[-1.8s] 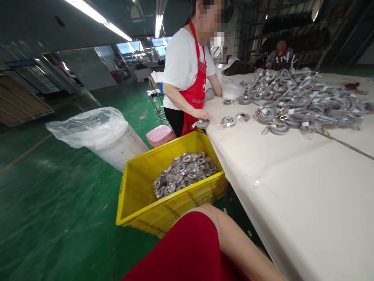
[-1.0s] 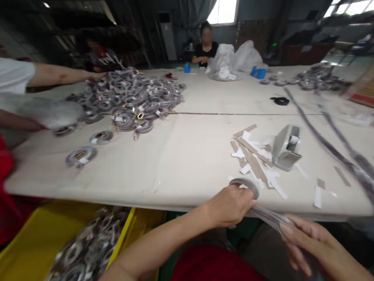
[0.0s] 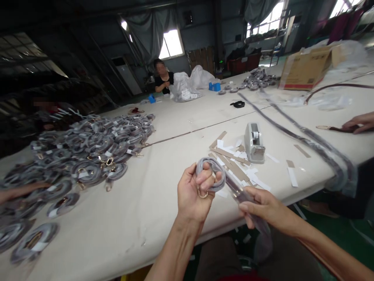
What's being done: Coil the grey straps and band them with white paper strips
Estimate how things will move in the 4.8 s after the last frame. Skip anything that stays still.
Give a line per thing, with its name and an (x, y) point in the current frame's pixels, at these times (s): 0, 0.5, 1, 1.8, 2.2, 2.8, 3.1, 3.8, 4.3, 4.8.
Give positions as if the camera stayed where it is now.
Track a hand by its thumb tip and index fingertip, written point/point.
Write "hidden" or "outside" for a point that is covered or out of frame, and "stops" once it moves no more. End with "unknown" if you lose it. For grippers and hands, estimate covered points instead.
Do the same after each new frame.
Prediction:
grey strap in clear sleeve: (216, 176) (218, 173) (238, 201) (235, 210) (225, 193) (219, 189) (203, 185) (202, 196) (200, 195) (201, 191)
left hand: (200, 166)/(207, 168) (214, 172)/(226, 172) (246, 208)/(238, 211) (221, 186)/(229, 221) (209, 177)/(222, 192) (201, 181)/(211, 185) (187, 171)/(200, 176) (206, 210)/(206, 205) (204, 210)/(206, 195) (202, 204)/(207, 196)
right hand: (239, 205)/(241, 208) (238, 194)/(239, 207) (255, 220)/(253, 221) (247, 183)/(259, 202) (240, 189)/(236, 201) (228, 189)/(225, 190) (212, 181)/(215, 182) (217, 200)/(207, 197) (212, 199)/(208, 198) (231, 201)/(226, 199)

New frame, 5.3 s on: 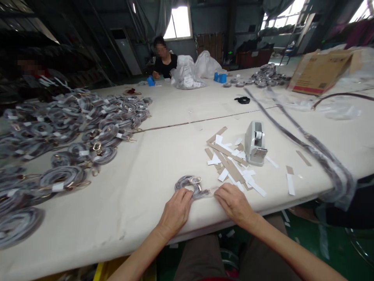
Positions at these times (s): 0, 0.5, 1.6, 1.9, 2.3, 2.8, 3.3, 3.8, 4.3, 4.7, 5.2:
grey strap in clear sleeve: (189, 187) (189, 186) (179, 182) (187, 183) (205, 186) (208, 188) (212, 195) (211, 202) (213, 205) (213, 217) (219, 191)
white and brown paper strip: hidden (226, 154) (224, 191) (211, 199) (192, 179) (188, 177) (203, 177) (214, 182) (226, 224) (225, 240) (215, 196)
left hand: (191, 199)/(194, 196) (190, 199)/(194, 196) (173, 183)/(177, 190) (181, 185)/(180, 186) (200, 191)/(203, 192) (204, 191)/(203, 198) (211, 199)/(210, 204) (215, 212)/(217, 207) (213, 213)/(215, 213) (213, 208)/(216, 213) (214, 197)/(215, 200)
right hand: (218, 193)/(217, 196) (230, 157)/(231, 158) (236, 206)/(237, 216) (222, 208)/(225, 219) (207, 192)/(212, 202) (208, 202)/(209, 199) (218, 199)/(211, 203) (215, 203)/(216, 206) (218, 205)/(214, 209) (226, 209)/(212, 209) (221, 203)/(220, 206)

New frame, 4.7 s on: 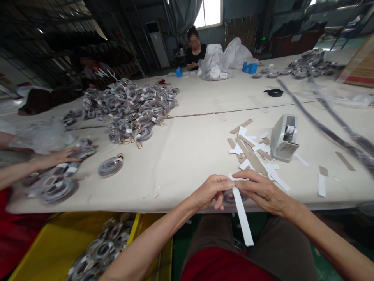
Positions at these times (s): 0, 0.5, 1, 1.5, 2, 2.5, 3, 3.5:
grey strap in clear sleeve: (233, 194) (240, 174) (228, 170) (229, 171) (233, 174) (242, 165) (243, 163) (245, 163)
white and brown paper strip: (242, 214) (236, 177) (223, 167) (225, 170) (229, 172) (239, 165) (240, 167) (240, 168)
piece of clear tape: hidden hidden hidden hidden (289, 148) (281, 158) (242, 169) (241, 169)
left hand: (234, 186)/(235, 192) (235, 177)/(235, 181) (226, 166)/(223, 172) (227, 170)/(224, 175) (231, 171)/(228, 176) (238, 164)/(239, 171) (242, 168)/(242, 173) (241, 166)/(241, 175)

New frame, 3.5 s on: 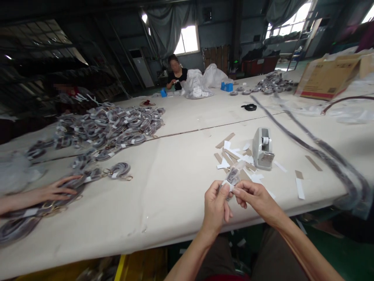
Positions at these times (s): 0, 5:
grey strap in clear sleeve: (303, 143) (316, 205)
left hand: (228, 184)/(230, 193) (304, 177)/(313, 185)

